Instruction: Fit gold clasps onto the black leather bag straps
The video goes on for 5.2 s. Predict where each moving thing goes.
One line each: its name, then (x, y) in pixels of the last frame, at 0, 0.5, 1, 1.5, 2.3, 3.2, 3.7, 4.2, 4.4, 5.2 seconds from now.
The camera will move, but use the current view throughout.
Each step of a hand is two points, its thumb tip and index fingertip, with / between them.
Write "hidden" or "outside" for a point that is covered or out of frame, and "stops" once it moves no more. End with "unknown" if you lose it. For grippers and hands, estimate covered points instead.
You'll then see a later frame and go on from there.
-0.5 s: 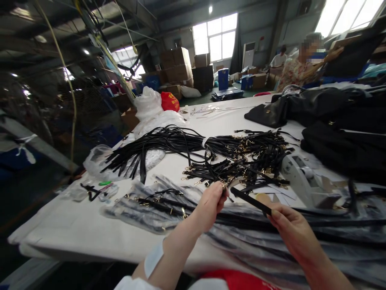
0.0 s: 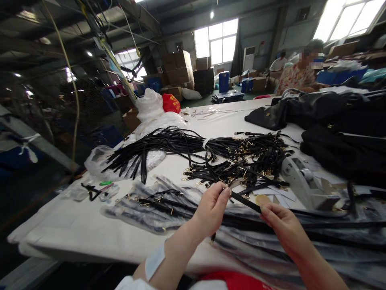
long black leather strap: (253, 206) (254, 217) (283, 205) (283, 205) (280, 204) (280, 206) (263, 212) (260, 207) (258, 211) (263, 207)
short black strap with gold clasp: (223, 193) (239, 211) (244, 205) (244, 205) (242, 204) (243, 207) (244, 209) (243, 205) (244, 209) (242, 198)
left hand: (230, 189)/(228, 201) (261, 222)/(255, 224) (250, 206)/(253, 212) (254, 209)/(250, 214) (251, 206)/(247, 212) (257, 214)/(252, 207) (257, 219)/(253, 211) (260, 212)/(254, 205) (262, 218)/(256, 209) (252, 195)/(258, 184)
right hand: (259, 208)/(259, 218) (262, 213)/(249, 202) (287, 203)/(273, 202) (278, 202)/(266, 203) (278, 203)/(265, 202) (278, 203)/(271, 193) (268, 209)/(269, 220) (264, 205)/(260, 214) (262, 209)/(255, 217) (255, 210)/(256, 203)

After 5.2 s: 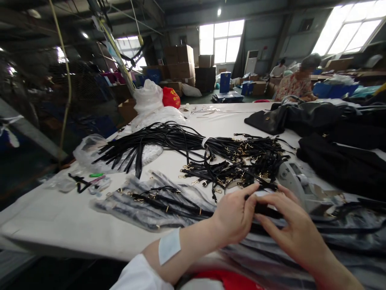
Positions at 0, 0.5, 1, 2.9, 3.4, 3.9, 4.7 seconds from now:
long black leather strap: (265, 210) (249, 208) (217, 209) hidden hidden hidden hidden
short black strap with gold clasp: (244, 200) (220, 187) (194, 164) hidden hidden hidden hidden
long black leather strap: hidden hidden hidden (274, 208) (286, 215) (264, 211) (264, 234)
left hand: (256, 197)/(261, 187) (225, 179)/(237, 182) (200, 165)/(200, 162) unknown
right hand: (257, 213)/(258, 205) (259, 219)/(262, 220) (256, 208)/(257, 208) outside (360, 187)/(364, 186) (256, 212)/(253, 214) (261, 236)/(264, 243)

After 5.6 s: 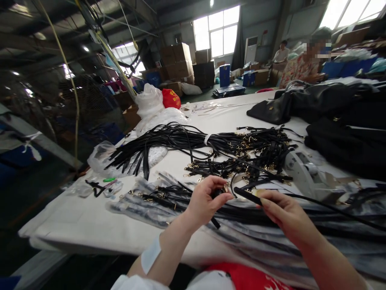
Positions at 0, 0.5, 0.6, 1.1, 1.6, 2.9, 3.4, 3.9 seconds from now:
long black leather strap: (256, 199) (250, 199) (258, 196) (294, 199) (292, 203) (285, 210) (274, 210) (278, 214)
short black strap with gold clasp: (220, 192) (236, 208) (236, 204) (246, 203) (252, 205) (251, 210) stops
left hand: (233, 196)/(227, 185) (249, 198)/(246, 194) (249, 199)/(247, 193) (261, 208)/(260, 211) (257, 202)/(266, 204) (263, 219)/(263, 214) (272, 223)/(270, 214) (273, 222)/(265, 210)
right hand: (259, 200)/(255, 203) (254, 191)/(245, 197) (248, 207)/(244, 183) (295, 194)/(283, 196) (284, 197)/(273, 196) unknown

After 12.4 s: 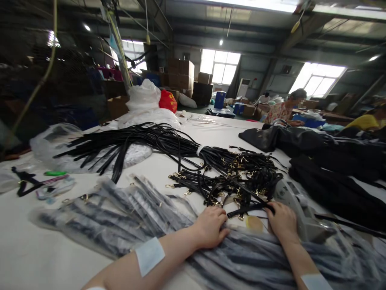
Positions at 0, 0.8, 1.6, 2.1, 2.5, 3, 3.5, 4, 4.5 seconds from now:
long black leather strap: (261, 200) (267, 216) (266, 238) (299, 246) (253, 245) (241, 212) (242, 231) (253, 212) (243, 221)
short black strap with gold clasp: hidden hidden hidden hidden hidden hidden (212, 203) (221, 210) (219, 218)
left hand: (230, 233)/(228, 222) (229, 226)/(230, 208) (245, 247)/(238, 257) (223, 229)/(208, 240) (232, 240)/(228, 249) (224, 219)/(216, 228) (206, 208)/(213, 207) (230, 214)/(223, 225) (225, 214)/(219, 230)
right hand: (267, 204)/(266, 204) (261, 218)/(259, 211) (294, 223)/(291, 228) outside (230, 230)/(224, 229) (258, 215)/(253, 218) (241, 224)/(243, 233) (257, 214)/(255, 218) (247, 221)/(244, 223)

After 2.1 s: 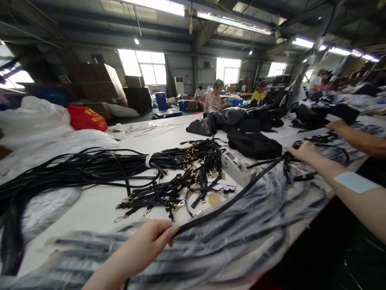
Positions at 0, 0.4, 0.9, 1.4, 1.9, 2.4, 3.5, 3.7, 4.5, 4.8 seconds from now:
long black leather strap: (235, 199) (210, 221) (194, 201) (201, 216) (205, 193) (200, 206) (212, 199) (211, 199) (212, 202) (216, 203)
short black strap with gold clasp: hidden hidden hidden (173, 207) (167, 213) (167, 222) (181, 218) (182, 219) stops
left hand: (178, 228)/(169, 249) (196, 229)/(195, 240) (178, 218)/(175, 231) (168, 217)/(175, 211) (172, 213)/(174, 225) (169, 216)/(173, 233) (185, 215)/(185, 226) (187, 217)/(186, 227) stops
right hand: (275, 143)/(280, 145) (187, 223)/(185, 225) (208, 194)/(208, 198) (198, 210)/(203, 216) (206, 194)/(208, 198) (201, 205)/(202, 207) (214, 195)/(203, 199) (212, 196)/(202, 200) (204, 205)/(199, 205) (203, 209)/(196, 211)

